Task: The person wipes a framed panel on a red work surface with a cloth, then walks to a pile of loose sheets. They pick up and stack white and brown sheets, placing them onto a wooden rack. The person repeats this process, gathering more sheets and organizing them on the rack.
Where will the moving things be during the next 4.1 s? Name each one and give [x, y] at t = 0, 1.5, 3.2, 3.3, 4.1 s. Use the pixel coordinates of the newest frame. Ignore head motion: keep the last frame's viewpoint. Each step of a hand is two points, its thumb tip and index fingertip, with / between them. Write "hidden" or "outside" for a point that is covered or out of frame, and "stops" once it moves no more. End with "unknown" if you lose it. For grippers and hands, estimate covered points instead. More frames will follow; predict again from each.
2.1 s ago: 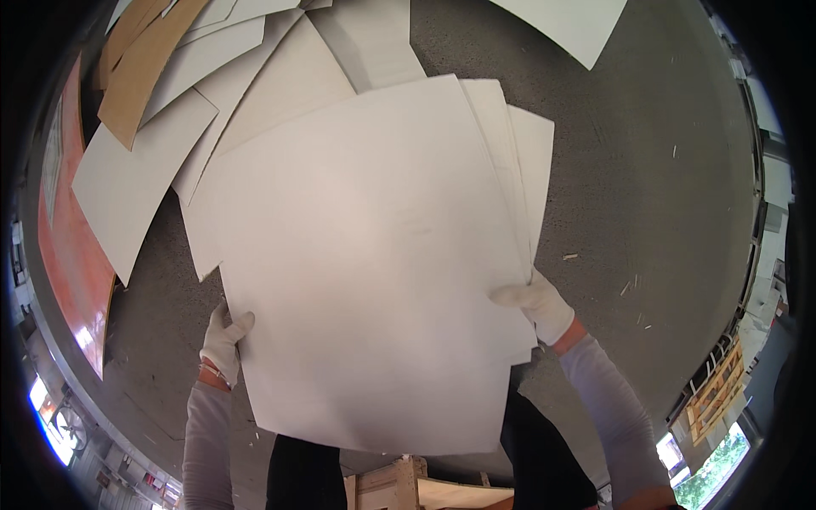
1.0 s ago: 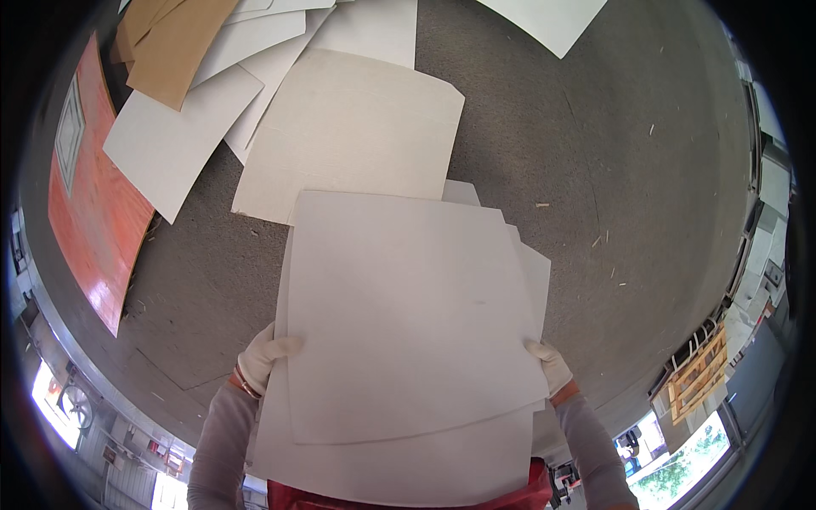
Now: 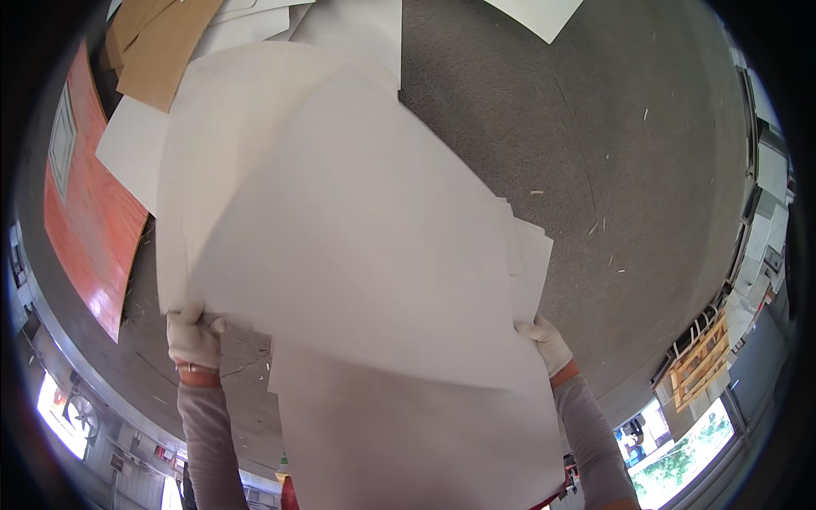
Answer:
stack of white cardboard sheets: [414, 370] [413, 316] [424, 199] [418, 228] [447, 199]
cream cardboard sheet: [236, 153] [397, 292] hidden hidden hidden
left hand: [196, 295]/[199, 284] [292, 397]/[286, 395] [266, 141]/[275, 112] [263, 136]/[283, 108] [279, 163]/[291, 146]
right hand: [519, 325]/[511, 305] [496, 319]/[504, 296] [561, 195]/[567, 178] [560, 200]/[564, 181] [582, 237]/[579, 213]

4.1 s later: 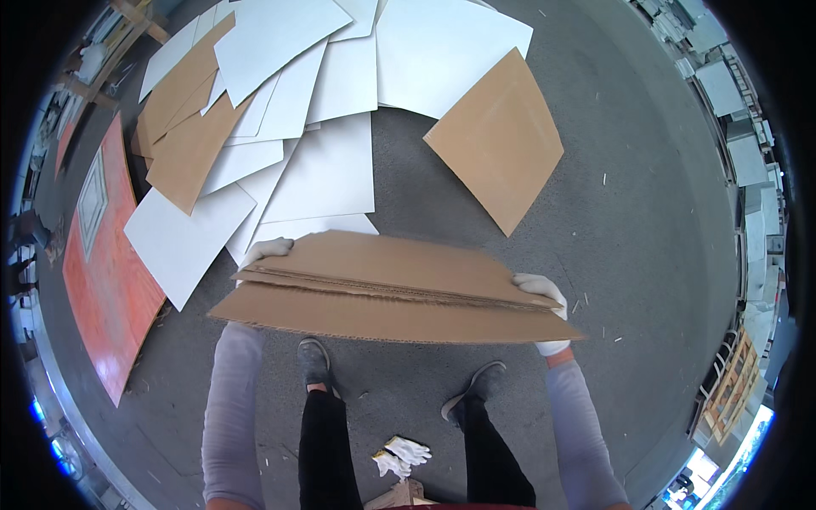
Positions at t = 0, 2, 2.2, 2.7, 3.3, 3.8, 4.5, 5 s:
stack of white cardboard sheets: [395, 291] hidden hidden hidden hidden hidden outside outside

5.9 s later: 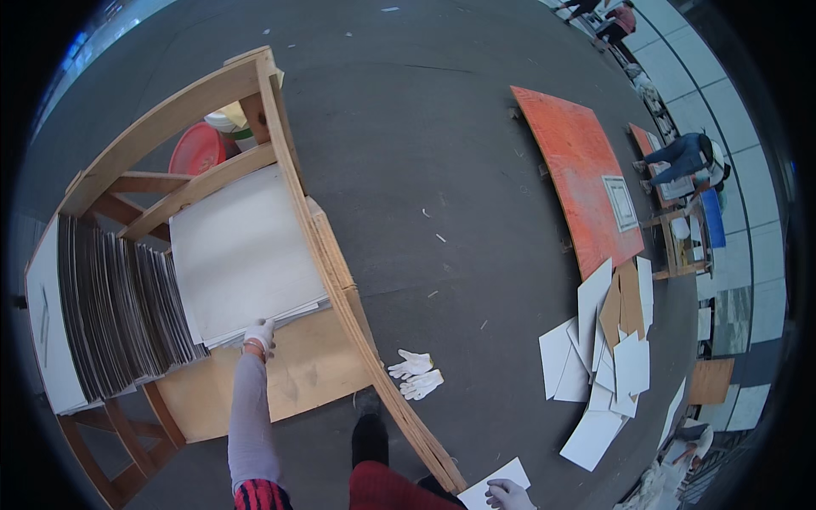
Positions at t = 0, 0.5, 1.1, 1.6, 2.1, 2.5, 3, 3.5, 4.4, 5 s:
stack of white cardboard sheets: [242, 261] [235, 278] hidden hidden hidden hidden hidden hidden hidden hidden
square white sheet with brown back: [491, 488] [491, 488] [491, 488] [491, 488] [491, 488] [491, 488] [506, 490] [560, 492] [605, 439] [594, 444]
loose bunch of white sheets: hidden [591, 439] [591, 439] [591, 439] [591, 439] [591, 439] [591, 439] [591, 439] [591, 439] [609, 417]
left hand: [271, 320]/[269, 322] [318, 445]/[315, 443] [434, 447]/[431, 438] [522, 431]/[514, 424] [535, 466]/[532, 459] [511, 464]/[520, 454] [512, 464]/[511, 458] [553, 458]/[554, 445] [569, 436]/[561, 430] [570, 429]/[560, 423]
right hand: [491, 488]/[489, 483] outside outside outside outside [462, 509]/outside outside outside [609, 452]/[609, 448] [602, 454]/[599, 450]

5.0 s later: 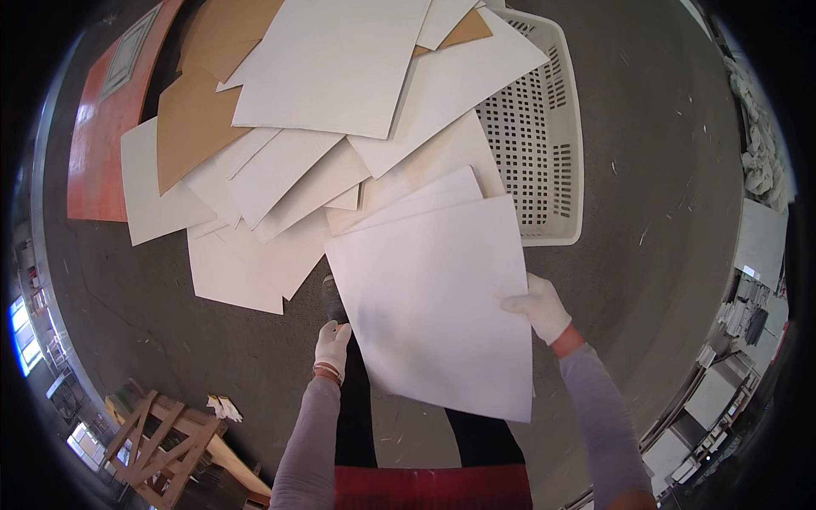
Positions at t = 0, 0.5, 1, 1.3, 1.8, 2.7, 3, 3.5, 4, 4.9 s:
square white sheet with brown back: [440, 306] [565, 382] [518, 433] [306, 337] [329, 133] [329, 133] [313, 112] [310, 117] [288, 300] hidden
loose bunch of white sheets: [421, 191] [587, 205] [558, 37] [196, 21] [301, 83] [301, 83] [309, 95] [302, 100] [285, 203] [297, 238]
brown-and-white cardboard sheet: hidden hidden hidden hidden hidden hidden hidden hidden [138, 235] [200, 287]
brown-and-white cardboard sheet: [465, 29] [465, 29] [465, 29] [465, 29] [465, 29] [465, 29] [461, 39] [453, 57] [571, 330] [526, 208]
left hand: [348, 325]/[334, 321] [426, 357]/[423, 335] [334, 330]/[387, 299] [213, 315]/[263, 275] [240, 193]/[226, 202] [253, 163]/[251, 190] [254, 148]/[259, 154] [250, 161]/[260, 165] [211, 376]/[221, 361] [236, 354]/[243, 359]
right hand: [506, 302]/[501, 283] [662, 454]/[671, 424] unknown

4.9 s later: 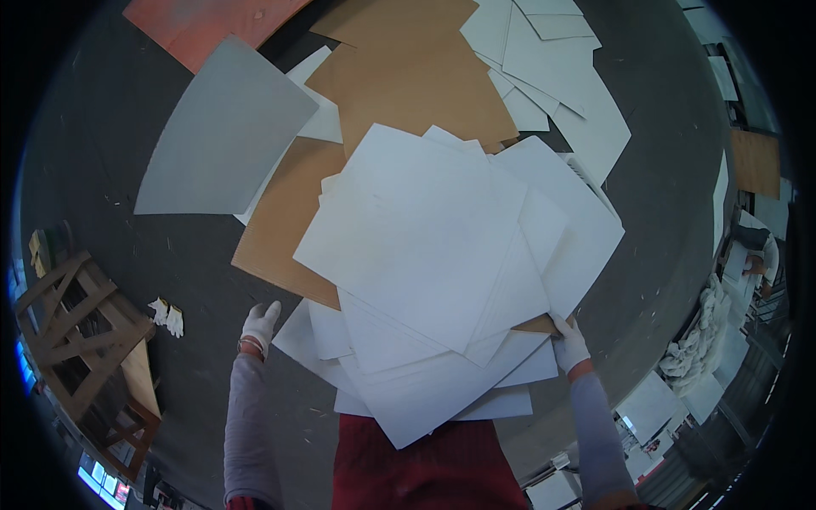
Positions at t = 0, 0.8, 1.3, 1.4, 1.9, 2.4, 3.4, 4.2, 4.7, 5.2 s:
loose bunch of white sheets: [440, 274] [451, 272] [470, 274] [481, 276] [544, 253] [517, 239] [515, 259] [480, 257] [461, 287] [461, 324]
brown-and-white cardboard sheet: [283, 223] [205, 302] [212, 195] [381, 149] [462, 179] [409, 147] [431, 192] [417, 254] [430, 291] [375, 380]
brown-and-white cardboard sheet: [538, 325] [501, 311] [500, 307] [503, 308] [473, 306] [458, 306] [503, 285] [437, 422] [698, 299] [440, 271]
brown cardboard sheet: hidden [293, 177] [321, 194] [339, 235] [313, 192] stops
left hand: [281, 302]/[271, 303] [164, 326]/[162, 322] [207, 283]/[204, 259] [300, 252]/[323, 223] [453, 268]/[456, 221] [404, 207]/[411, 165] [343, 280]/[382, 236] [386, 332]/[406, 295] [442, 361]/[449, 338] [462, 406]/[467, 390]
right hand: [558, 320]/[560, 309] [552, 316]/[547, 309] [559, 315]/[552, 303] [561, 316]/[556, 303] [537, 316]/[535, 305] [520, 333]/[520, 322] [552, 270]/[547, 268] [540, 475]/[521, 454] [675, 480]/[684, 469] [511, 390]/[511, 382]

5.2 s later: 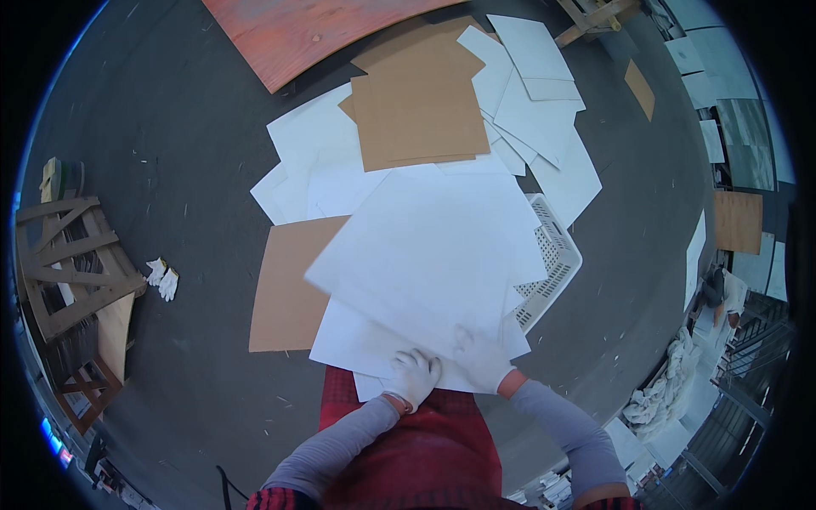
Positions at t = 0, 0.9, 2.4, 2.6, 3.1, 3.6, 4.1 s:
loose bunch of white sheets: [427, 287] [404, 284] [458, 216] [443, 199] [421, 188] [407, 190] [393, 194]
brown-and-white cardboard sheet: [414, 261] [404, 294] hidden hidden hidden hidden hidden
brown cardboard sheet: [287, 287] [202, 275] hidden hidden hidden hidden hidden
brown-and-white cardboard sheet: hidden hidden [448, 281] [451, 252] [403, 276] [418, 271] [386, 318]
left hand: [424, 376]/[429, 362] [135, 306]/[146, 304] [408, 288]/[420, 245] [406, 253]/[412, 213] [384, 267]/[385, 221] [396, 288]/[376, 251] [407, 347]/[404, 330]
right hand: [466, 356]/[466, 350] [455, 375]/[452, 369] [509, 251]/[492, 243] [495, 228]/[474, 223] [450, 234]/[435, 204] [439, 238]/[422, 221] [439, 239]/[426, 218]

